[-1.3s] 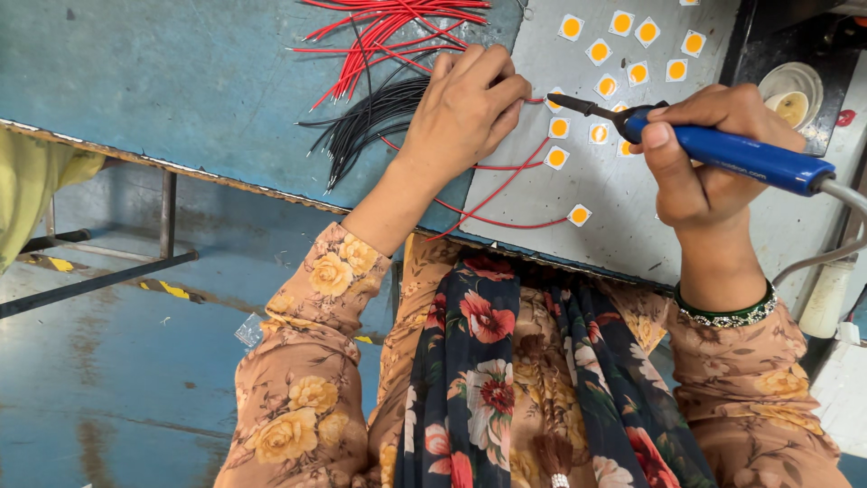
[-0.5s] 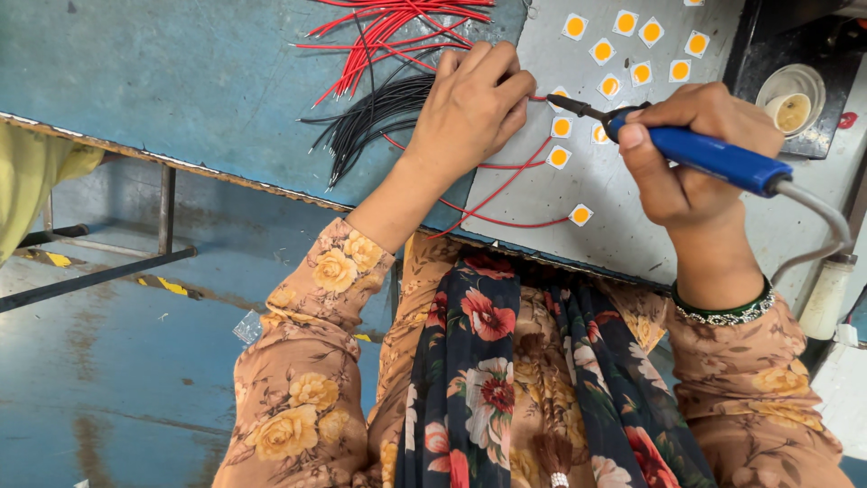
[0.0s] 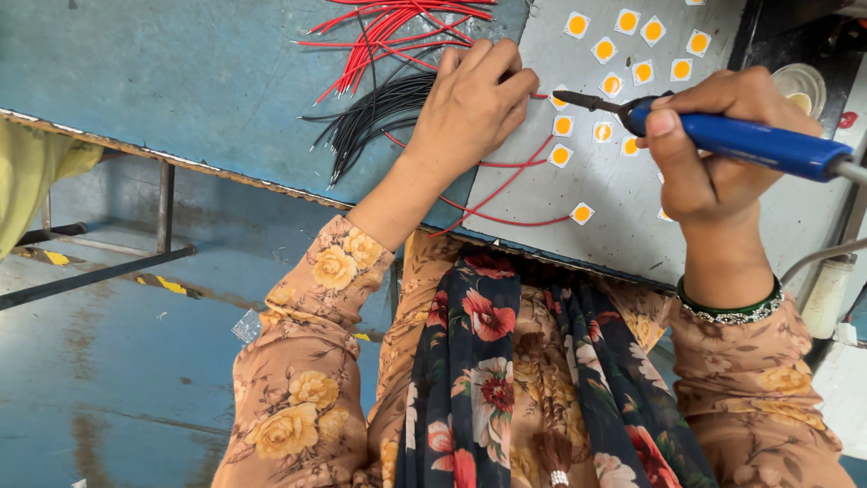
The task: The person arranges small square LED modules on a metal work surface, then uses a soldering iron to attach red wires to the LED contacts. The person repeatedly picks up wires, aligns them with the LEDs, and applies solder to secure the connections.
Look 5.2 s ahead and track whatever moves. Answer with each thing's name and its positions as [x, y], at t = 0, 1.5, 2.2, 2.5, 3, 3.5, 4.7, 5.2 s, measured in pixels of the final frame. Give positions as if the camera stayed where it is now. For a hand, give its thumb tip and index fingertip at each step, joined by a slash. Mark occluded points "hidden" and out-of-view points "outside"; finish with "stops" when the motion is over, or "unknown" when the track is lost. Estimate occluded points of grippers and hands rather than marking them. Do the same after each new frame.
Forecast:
blue soldering iron: [691, 129] [678, 129] [720, 124] [709, 132] [678, 130] [659, 130] [665, 130] [678, 135]
right hand: [658, 114]/[675, 115] [651, 113]/[667, 116] [706, 108]/[724, 103] [685, 110]/[702, 115] [652, 107]/[667, 115] [624, 112]/[645, 121] [633, 109]/[651, 118] [646, 107]/[672, 111]

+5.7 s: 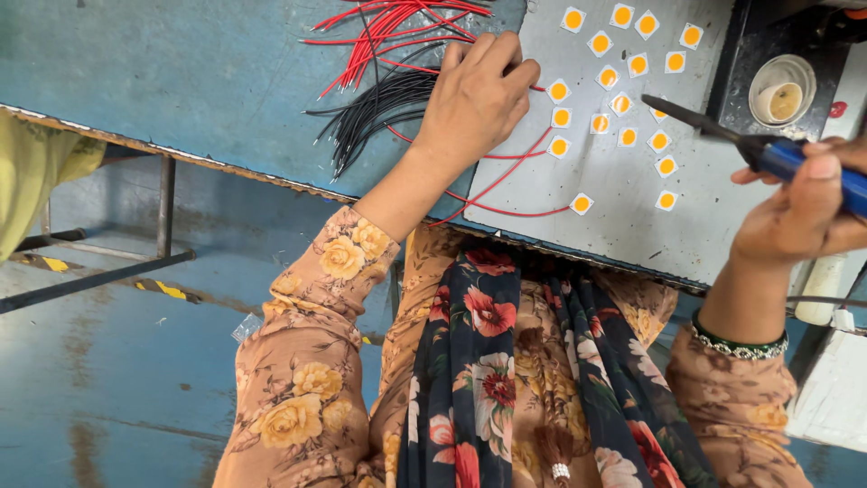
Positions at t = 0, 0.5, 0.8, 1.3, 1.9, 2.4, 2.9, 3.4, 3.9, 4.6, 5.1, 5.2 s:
blue soldering iron: [786, 160] [807, 232] [806, 242] [798, 255] [825, 294] [842, 287] [836, 270] [831, 232] [835, 225] [838, 226] stops
bunch of LED modules with red wires attached: [545, 142] [553, 156] [545, 157] [534, 133] outside outside stops
single red wire: [536, 88] [538, 133] [529, 144] hidden hidden hidden hidden hidden hidden hidden hidden hidden
pile of red wires: [389, 19] [389, 19] [389, 19] [389, 19] [389, 19] [389, 19] [389, 19] outside [437, 8] stops
left hand: [522, 95]/[528, 78] [522, 185]/[531, 121] [499, 198]/[504, 160] [467, 124]/[466, 103] outside [434, 87]/[432, 53] [394, 85]/[371, 56] [411, 45]/[416, 11] outside outside outside outside
right hand: [827, 164]/[816, 155] [850, 251]/[830, 240] [845, 259]/[824, 250] [838, 278]/[815, 258] outside/[846, 306] outside/[849, 295] outside/[812, 311] outside/[806, 280] outside/[811, 276] outside/[813, 279] outside/[818, 276] outside/[832, 270]

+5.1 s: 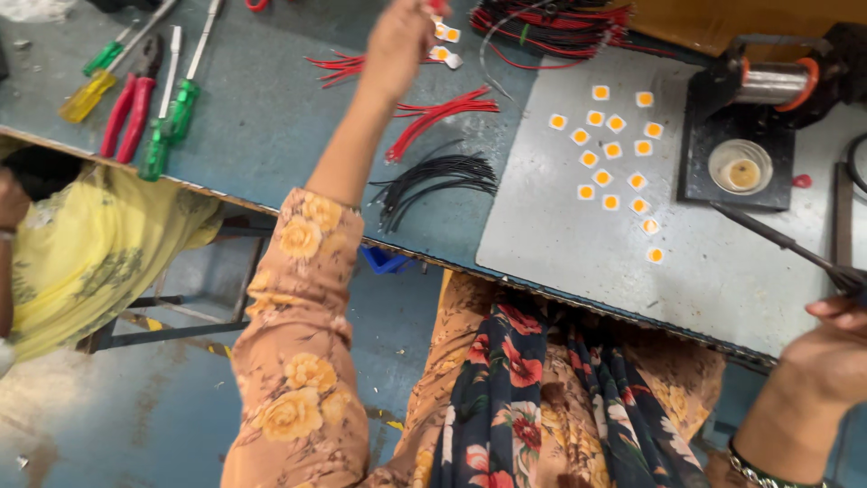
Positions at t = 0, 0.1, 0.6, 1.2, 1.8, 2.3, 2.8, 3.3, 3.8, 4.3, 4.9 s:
blue soldering iron: [845, 279] [847, 275] outside outside outside outside outside [866, 356] [863, 369] [861, 366] [854, 360]
small bunch of red wires: [431, 8] [503, 70] [585, 235] [564, 226] [540, 212] [530, 190] [542, 185] [517, 203] [528, 202] stops
square white and yellow LED module: [611, 202] [611, 202] [611, 202] [611, 202] [611, 202] [568, 198] [572, 206] [572, 206] [572, 206] [579, 211] [577, 212]
square white and yellow LED module: [585, 192] [585, 192] [585, 192] [585, 192] [585, 192] [571, 195] [559, 197] [548, 200] [554, 198] [553, 202] [551, 207]
left hand: [437, 12]/[451, 13] [501, 75]/[501, 76] [624, 252]/[615, 232] [592, 244]/[588, 220] [565, 233]/[558, 212] [563, 208]/[560, 184] [573, 180]/[573, 173] [548, 208]/[540, 189] [557, 209]/[553, 193] [560, 212]/[556, 189] [558, 217]/[553, 190]
right hand: outside/[844, 328] outside/[853, 319] outside outside outside outside outside outside outside outside outside

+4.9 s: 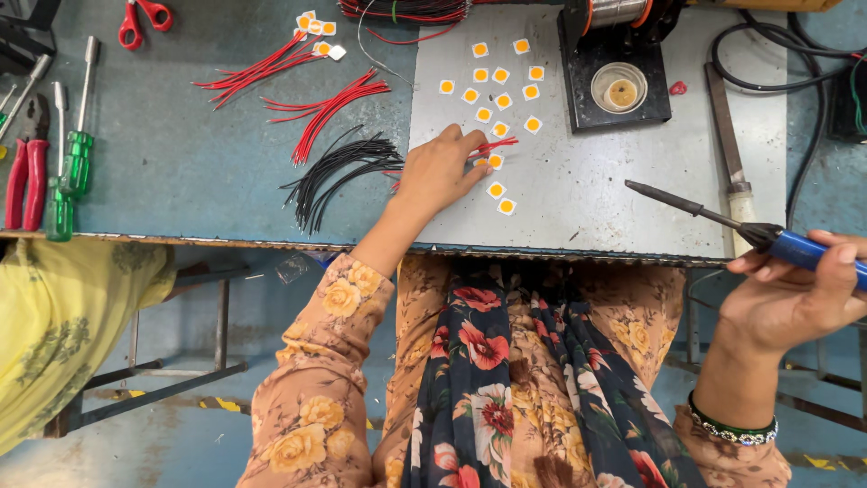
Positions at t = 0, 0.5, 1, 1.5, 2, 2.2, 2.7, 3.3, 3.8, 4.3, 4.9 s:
blue soldering iron: [780, 243] [769, 235] [774, 234] [777, 235] [776, 237] [756, 231] [684, 235] [667, 230] [670, 231] [649, 250] [611, 252]
small bunch of red wires: [455, 159] [472, 164] [457, 166] [444, 164] [447, 166] [434, 179] [434, 213] [429, 216] [431, 214] [433, 219] [438, 222]
left hand: [490, 172]/[479, 147] [504, 169]/[499, 151] [485, 178]/[473, 153] [474, 177]/[466, 149] [473, 159]/[467, 155] [467, 176]/[465, 165] [470, 213]/[461, 199] [475, 215]/[473, 205] [471, 210]/[467, 197] [477, 219]/[467, 212] [476, 234]/[468, 210]
right hand: [844, 261]/[807, 259] [838, 253]/[799, 251] [843, 255]/[800, 250] [843, 256]/[801, 251] [840, 256]/[798, 248] [820, 249]/[782, 246] [717, 231]/[714, 231] [692, 222]/[690, 226] [699, 225]/[699, 226] [652, 250]/[666, 241] [584, 243]/[603, 234]

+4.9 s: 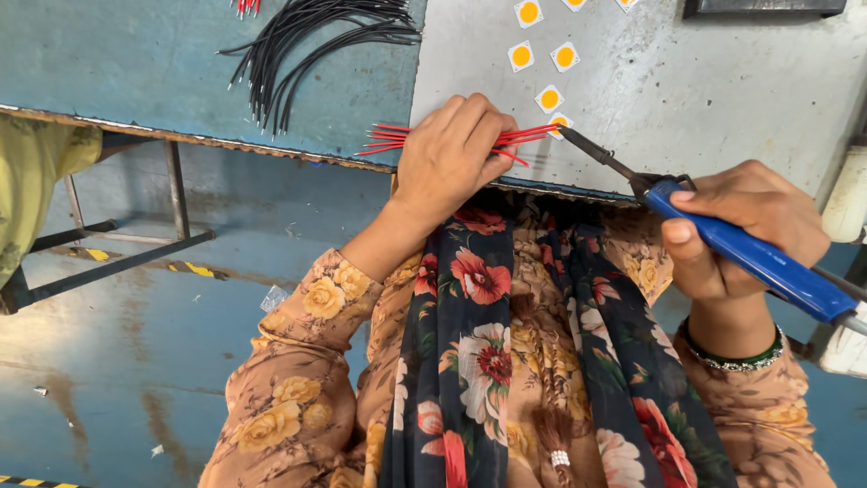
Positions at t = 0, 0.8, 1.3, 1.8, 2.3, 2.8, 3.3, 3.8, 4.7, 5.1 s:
blue soldering iron: [702, 224] [682, 218] [682, 212] [677, 211] [679, 209] [684, 210] [678, 213] [670, 213] [672, 210] [691, 209]
right hand: [669, 206]/[696, 194] [637, 203]/[668, 191] [637, 201]/[669, 187] [630, 199]/[665, 186] [629, 196]/[663, 185] [636, 196]/[670, 184] [629, 201]/[663, 189] [619, 206]/[655, 191] [620, 201]/[655, 186] [644, 194]/[676, 185]

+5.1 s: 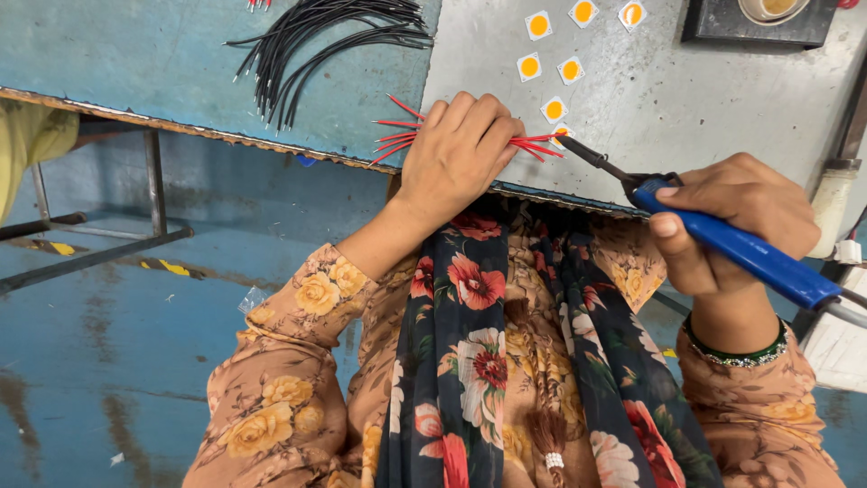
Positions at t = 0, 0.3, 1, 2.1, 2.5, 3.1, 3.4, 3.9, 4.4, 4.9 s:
blue soldering iron: [692, 220] [681, 220] [698, 221] [708, 219] [702, 228] [718, 217] [745, 220] [755, 220] [744, 207] [695, 196]
small bunch of red wires: [466, 137] [465, 137] [467, 138] [466, 136] [467, 141] [468, 138] [464, 132] [453, 109] [460, 121] [459, 116]
left hand: [513, 147]/[513, 131] [513, 147]/[513, 131] [515, 151]/[512, 133] [517, 151]/[517, 131] [517, 158]/[518, 135] [516, 155]/[520, 134] [511, 145]/[529, 117] [502, 109]/[512, 74] [512, 128]/[511, 105] [499, 113]/[510, 94]
right hand: [650, 203]/[678, 196] [638, 205]/[666, 194] [655, 205]/[688, 194] [665, 200]/[703, 190] [665, 207]/[686, 202] [689, 202]/[708, 195] [725, 210]/[746, 199] [739, 213]/[764, 201] [724, 198]/[752, 186] [660, 180]/[689, 172]

